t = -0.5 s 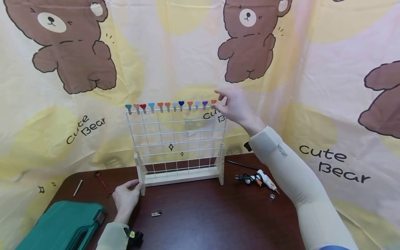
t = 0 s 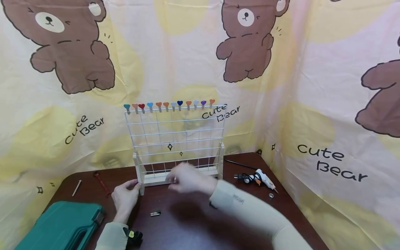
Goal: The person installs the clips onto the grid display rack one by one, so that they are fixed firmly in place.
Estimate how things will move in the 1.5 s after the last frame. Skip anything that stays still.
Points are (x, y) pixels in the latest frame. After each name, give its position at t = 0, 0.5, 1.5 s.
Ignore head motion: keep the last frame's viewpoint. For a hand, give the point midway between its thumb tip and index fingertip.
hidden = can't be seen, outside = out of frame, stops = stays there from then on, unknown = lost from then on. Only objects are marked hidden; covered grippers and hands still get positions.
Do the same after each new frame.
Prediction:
wooden clip with black heart: (156, 213) (155, 214) (223, 104)
right hand: (171, 183) (162, 215) (223, 105)

